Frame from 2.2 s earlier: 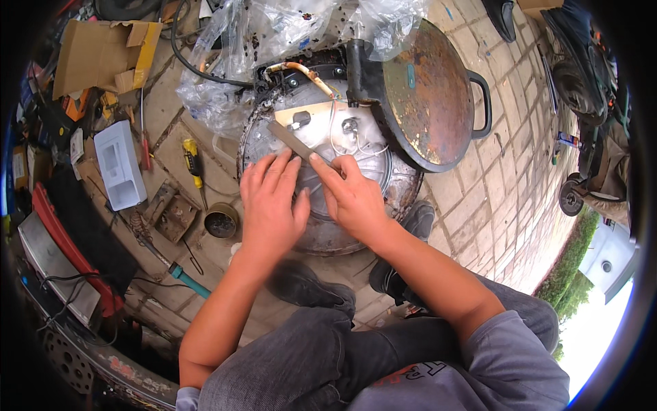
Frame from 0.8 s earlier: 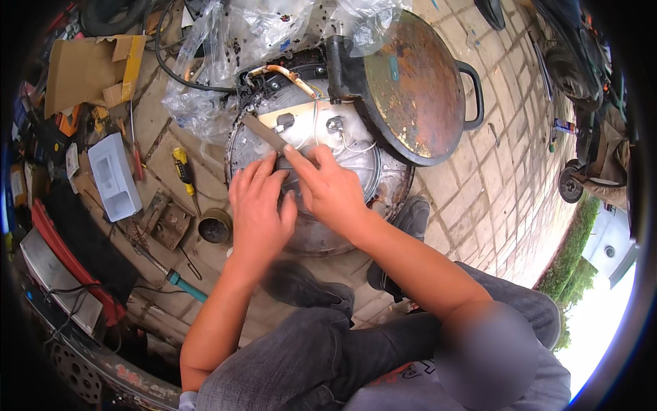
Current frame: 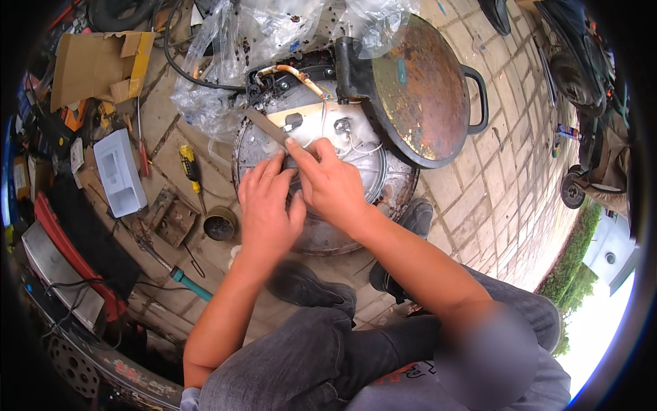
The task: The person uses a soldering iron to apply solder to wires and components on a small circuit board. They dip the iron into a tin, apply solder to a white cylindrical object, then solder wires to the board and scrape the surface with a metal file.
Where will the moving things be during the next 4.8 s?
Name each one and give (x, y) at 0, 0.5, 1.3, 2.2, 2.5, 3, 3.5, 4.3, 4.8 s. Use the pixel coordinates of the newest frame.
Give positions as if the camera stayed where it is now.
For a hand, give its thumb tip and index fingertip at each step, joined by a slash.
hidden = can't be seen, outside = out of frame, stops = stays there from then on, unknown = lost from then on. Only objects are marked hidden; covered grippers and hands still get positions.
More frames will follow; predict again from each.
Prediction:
flat metal file: (275, 134) (284, 142) (291, 151) (286, 150) (291, 149) (286, 142) (279, 135) (290, 147) (297, 154)
left hand: (296, 196)/(291, 172) (294, 197)/(288, 170) (292, 193)/(287, 169) (283, 201)/(279, 180) (285, 197)/(280, 177) (286, 199)/(280, 177) (293, 203)/(285, 180) stops
right hand: (305, 174)/(290, 140) (307, 185)/(297, 152) (316, 191)/(305, 161) (312, 191)/(302, 160) (314, 188)/(303, 157) (314, 179)/(301, 151) (308, 172)/(294, 141) (319, 184)/(305, 154) (324, 189)/(311, 162)

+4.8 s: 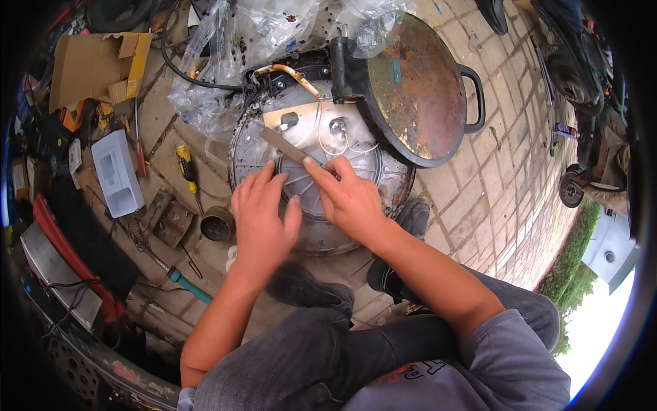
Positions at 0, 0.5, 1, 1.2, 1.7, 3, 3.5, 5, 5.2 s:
flat metal file: (293, 153) (281, 142) (275, 138) (287, 148) (287, 148) (291, 150) (284, 144) (290, 141) (293, 154)
right hand: (320, 188)/(307, 161) (309, 179)/(296, 150) (305, 178)/(290, 146) (314, 188)/(301, 156) (314, 186)/(300, 156) (315, 180)/(300, 152) (308, 177)/(294, 148) (323, 172)/(300, 147) (330, 177)/(306, 154)

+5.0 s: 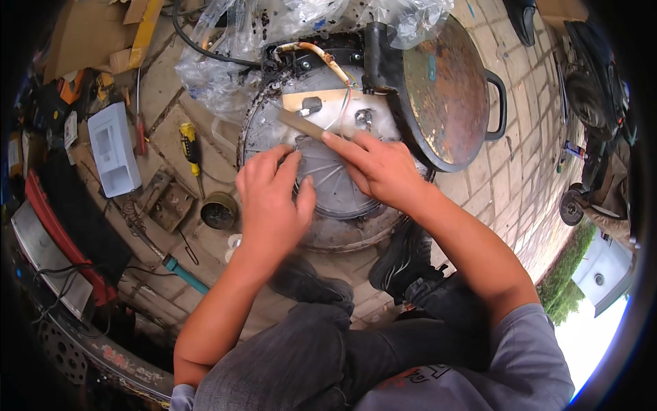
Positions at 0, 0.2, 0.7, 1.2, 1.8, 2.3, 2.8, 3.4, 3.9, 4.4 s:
flat metal file: (311, 129) (313, 145) (305, 127) (315, 133) (326, 127) (458, 209) stops
gray sleeved wire with metal terminal: (295, 149) (295, 149) (295, 149) (295, 149) (294, 152) (304, 144) (313, 145) (332, 138) stops
left hand: (305, 184)/(297, 156) (299, 184)/(294, 157) (300, 184)/(296, 157) (297, 182)/(294, 157) (294, 180)/(289, 160) (300, 150)/(290, 144) (305, 155)/(304, 142) (325, 146)/(326, 136) (320, 143)/(319, 134) (317, 141)/(318, 133)
right hand: (341, 166)/(320, 137) (348, 172)/(326, 145) (344, 164)/(322, 135) (349, 167)/(328, 137) (354, 180)/(345, 139) (465, 222)/(468, 212) (327, 153)/(321, 137) (336, 146)/(333, 140) stops

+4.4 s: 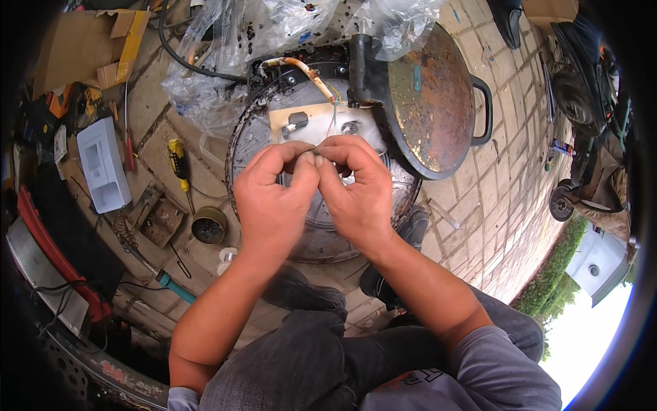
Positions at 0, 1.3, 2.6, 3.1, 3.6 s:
gray sleeved wire with metal terminal: (314, 151) (299, 151) (288, 139) stops
left hand: (303, 156)/(304, 148) (285, 151)/(289, 143) (277, 154)/(283, 124) (267, 153)/(284, 122) (265, 152)/(283, 123)
right hand: (317, 161)/(319, 156) (311, 162)/(312, 148) (292, 152)/(300, 151) (289, 151)/(296, 150) (289, 149)/(295, 148)

